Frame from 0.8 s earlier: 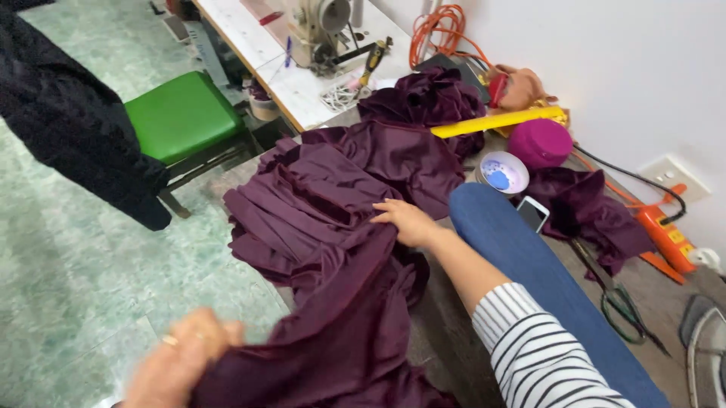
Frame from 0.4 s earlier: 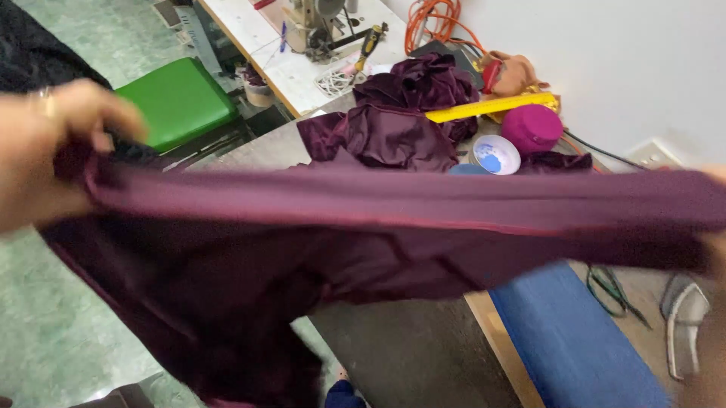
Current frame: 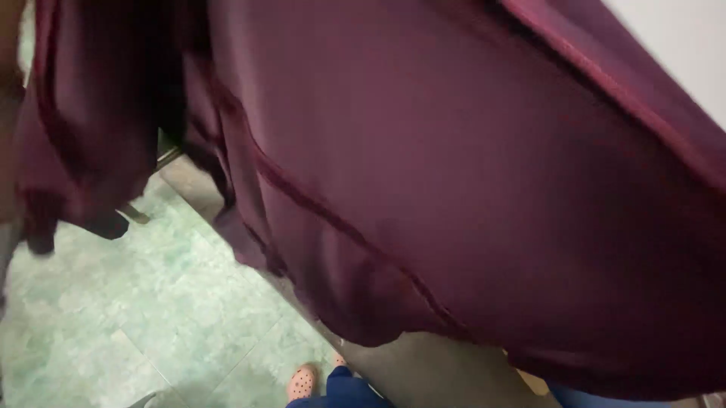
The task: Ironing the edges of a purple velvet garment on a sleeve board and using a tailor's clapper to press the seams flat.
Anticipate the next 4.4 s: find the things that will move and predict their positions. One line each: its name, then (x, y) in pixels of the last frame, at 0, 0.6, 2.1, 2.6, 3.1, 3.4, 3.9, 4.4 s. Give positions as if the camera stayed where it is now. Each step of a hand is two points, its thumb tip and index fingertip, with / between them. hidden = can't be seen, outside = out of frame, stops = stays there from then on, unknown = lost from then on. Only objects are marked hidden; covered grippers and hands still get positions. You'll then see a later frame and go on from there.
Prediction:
purple velvet garment: (386, 181) hidden (368, 246) (363, 218) (370, 212) (390, 235) (512, 331) (453, 294)
blue padded sleeve board: (590, 399) (590, 399) (590, 399) (590, 399) (530, 277) (585, 391) outside outside

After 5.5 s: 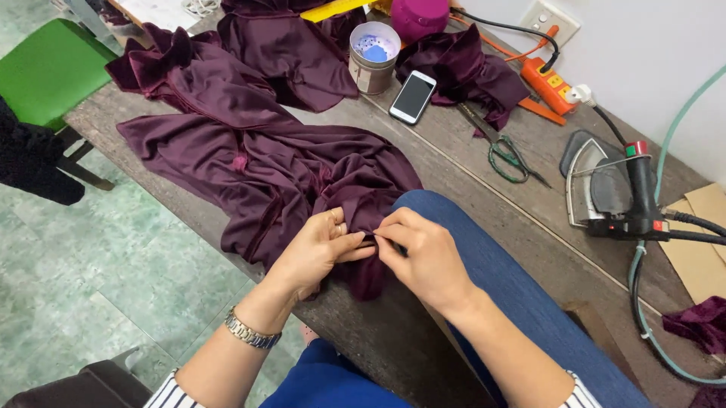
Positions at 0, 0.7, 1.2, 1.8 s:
purple velvet garment: (272, 176) (283, 161) (299, 89) (345, 164)
left hand: (360, 238)/(366, 222) (256, 167)/(260, 139) (229, 30)/(286, 3) (382, 258)/(413, 238)
right hand: (378, 237)/(376, 240) (425, 180)/(430, 174) (538, 79)/(530, 82) (563, 203)/(558, 198)

